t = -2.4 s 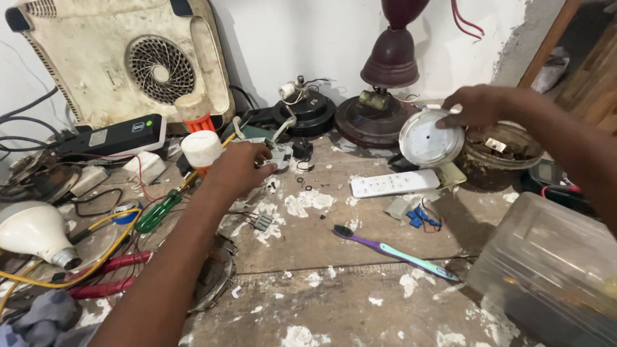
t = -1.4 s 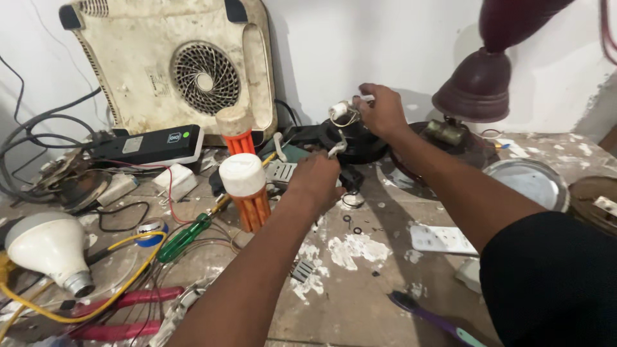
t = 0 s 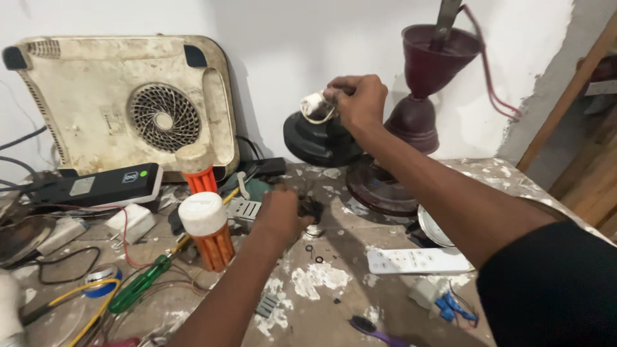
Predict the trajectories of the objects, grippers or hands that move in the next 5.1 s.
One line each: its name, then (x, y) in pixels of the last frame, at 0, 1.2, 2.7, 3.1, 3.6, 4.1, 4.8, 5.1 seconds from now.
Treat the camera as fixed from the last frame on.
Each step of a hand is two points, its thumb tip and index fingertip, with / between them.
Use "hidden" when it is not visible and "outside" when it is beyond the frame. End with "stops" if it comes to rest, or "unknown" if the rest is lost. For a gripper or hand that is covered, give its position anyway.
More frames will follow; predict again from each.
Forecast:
black fan motor with white capacitor: (323, 135) outside outside outside outside outside outside outside
left hand: (311, 222)/(293, 202) outside outside outside outside outside outside outside/(568, 338)
right hand: (326, 90)/(328, 83) outside/(368, 337) outside outside outside outside outside outside

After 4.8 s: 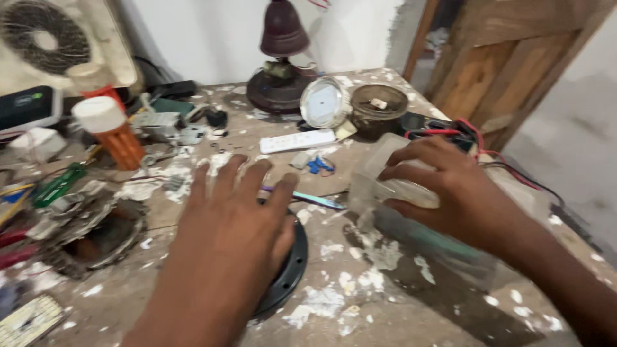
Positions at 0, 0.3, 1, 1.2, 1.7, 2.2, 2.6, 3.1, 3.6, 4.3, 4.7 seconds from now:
clear plastic toolbox: (443, 212) (453, 209) (440, 226) (440, 226) (435, 234) (424, 232) (426, 228) (445, 219) (431, 222) stops
slim orange screwdriver: hidden hidden hidden hidden (390, 215) (390, 215) (390, 215) (390, 215) (390, 215) (393, 198) (441, 183)
left hand: (288, 220)/(285, 175) (387, 239)/(353, 148) (376, 225)/(339, 148) (380, 233)/(338, 148) (398, 241)/(328, 166) (386, 212)/(347, 172) (371, 212)/(343, 169) (368, 202)/(365, 163) (353, 223)/(361, 185) (376, 208)/(379, 175) (383, 176)/(393, 163)
right hand: (394, 211)/(387, 180) (511, 261)/(487, 168) (453, 316)/(467, 226) (448, 317)/(464, 230) (531, 242)/(540, 208) (547, 212)/(542, 229) (542, 219)/(546, 222) (462, 210)/(453, 199) (420, 230)/(411, 213) (428, 217)/(419, 208) (484, 164)/(471, 162)

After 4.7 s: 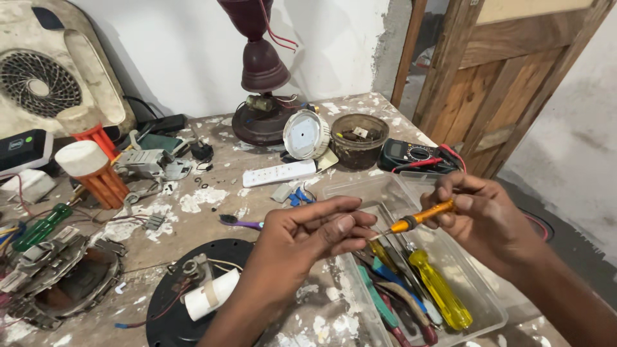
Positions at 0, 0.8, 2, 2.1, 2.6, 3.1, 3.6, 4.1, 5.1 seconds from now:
slim orange screwdriver: (416, 218) (320, 276) hidden hidden (288, 345) stops
large yellow screwdriver: (432, 280) (432, 280) (432, 280) (432, 280) (421, 270) (416, 268) (423, 277) (428, 283) (320, 313)
left hand: (345, 220)/(359, 203) (251, 313)/(256, 288) (333, 283)/(353, 247) (333, 262)/(349, 238) (317, 265)/(338, 237) (316, 267)/(340, 236) (313, 272)/(344, 238) (312, 274)/(341, 239) (297, 272)/(290, 222)
right hand: (456, 199)/(445, 196) (318, 231)/(322, 231) (414, 255)/(415, 241) (431, 295)/(445, 282) (435, 297)/(451, 273) (425, 275)/(433, 259) (417, 268)/(435, 251) (406, 246)/(412, 235) (314, 242)/(309, 242)

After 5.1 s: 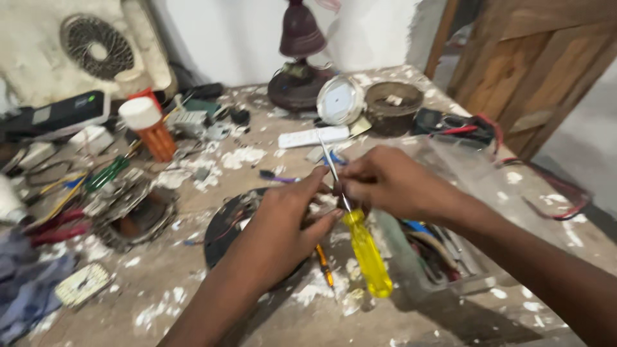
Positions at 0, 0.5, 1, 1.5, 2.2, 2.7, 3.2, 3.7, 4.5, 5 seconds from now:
large yellow screwdriver: (361, 239) (359, 277) (358, 287) stops
small yellow tester screwdriver: (402, 201) (402, 201) (402, 201) (388, 191) (415, 160) (360, 190) (346, 247) (366, 266) stops
blue-handled cutters: (416, 227) (416, 227) (416, 227) (416, 227) (416, 227) (416, 227) hidden hidden (420, 219) (412, 212)
left hand: (335, 214)/(329, 172) (307, 216)/(300, 207) (311, 225)/(299, 220) (377, 242)/(371, 204) (391, 246)/(379, 192) (347, 226)/(343, 164) (360, 273)/(345, 217) (368, 258)/(353, 236) (381, 245)/(379, 218) (379, 250)/(377, 220)
right hand: (349, 193)/(344, 195) (334, 239)/(343, 232) (390, 180)/(390, 176) (395, 206)/(408, 195) (411, 160)/(415, 159) (371, 186)/(356, 185) (365, 185)/(365, 179) (409, 219)/(420, 213) (418, 216)/(406, 209) (400, 203)/(396, 201)

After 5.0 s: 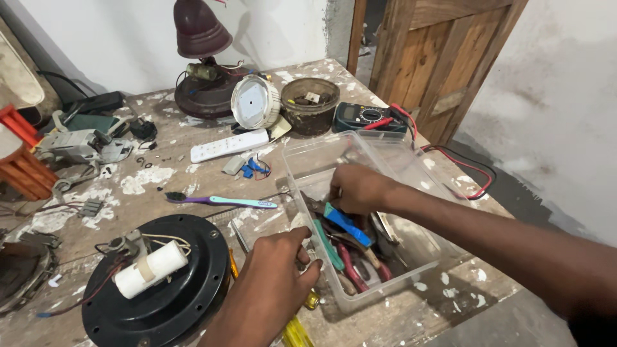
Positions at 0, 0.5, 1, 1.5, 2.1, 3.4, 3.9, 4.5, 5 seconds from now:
red-handled long-nose pliers: (352, 265) (352, 265) (348, 246) (351, 203) (277, 212) (279, 231) (279, 221) (329, 180) (371, 225)
metal tweezers: hidden hidden hidden (379, 246) (379, 246) (388, 225) (378, 192) (372, 147) (388, 159)
blue-handled cutters: (342, 222) (335, 237) stops
left hand: (315, 266)/(311, 231) (313, 269)/(309, 223) (311, 269)/(306, 226) (307, 257)/(300, 220) (327, 225)/(338, 214) (303, 260)/(312, 249) (304, 242)/(316, 228) (337, 174)/(345, 185) (378, 209)/(369, 200)
right hand: (338, 205)/(334, 202) (334, 203)/(317, 202) (330, 200)/(340, 193) (342, 156)/(346, 158) (311, 137)/(311, 135) (365, 178)/(357, 168) (371, 149)/(368, 142) (397, 111)/(402, 109) (403, 102)/(402, 98)

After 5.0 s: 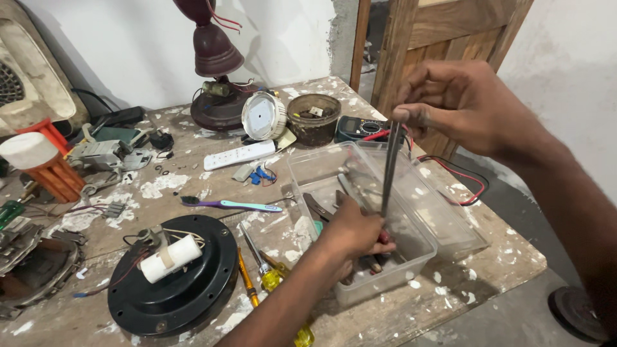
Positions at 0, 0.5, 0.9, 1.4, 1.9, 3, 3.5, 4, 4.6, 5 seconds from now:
clear plastic toolbox: (362, 220) (362, 220) (362, 220) (362, 220) (362, 220) (362, 220) (351, 213) (355, 211) (374, 210) (368, 208)
red-handled long-nose pliers: (376, 231) (374, 222) (342, 221) stops
metal tweezers: (390, 169) (368, 151) (325, 145) (288, 270) (281, 273) (286, 241) stops
blue-handled cutters: (340, 238) (340, 238) (340, 238) (340, 238) (340, 238) (340, 238) (340, 229) (357, 195) (367, 218) (367, 218)
left hand: (383, 217)/(375, 209) (399, 240)/(361, 218) (298, 194)/(309, 194) (296, 289)/(293, 295) (284, 298)/(278, 303) (328, 287)/(313, 245) (366, 298)/(316, 240) (383, 285)/(339, 243) (369, 290)/(328, 230) (374, 288)/(316, 209)
right hand: (403, 116)/(402, 113) (395, 88)/(396, 76) (367, 94)/(374, 88) (249, 241)/(250, 239) (270, 220)/(263, 207) (362, 238)/(351, 225) (348, 241)/(367, 234) (375, 214)/(384, 192) (443, 178)/(457, 173) (463, 183)/(471, 181)

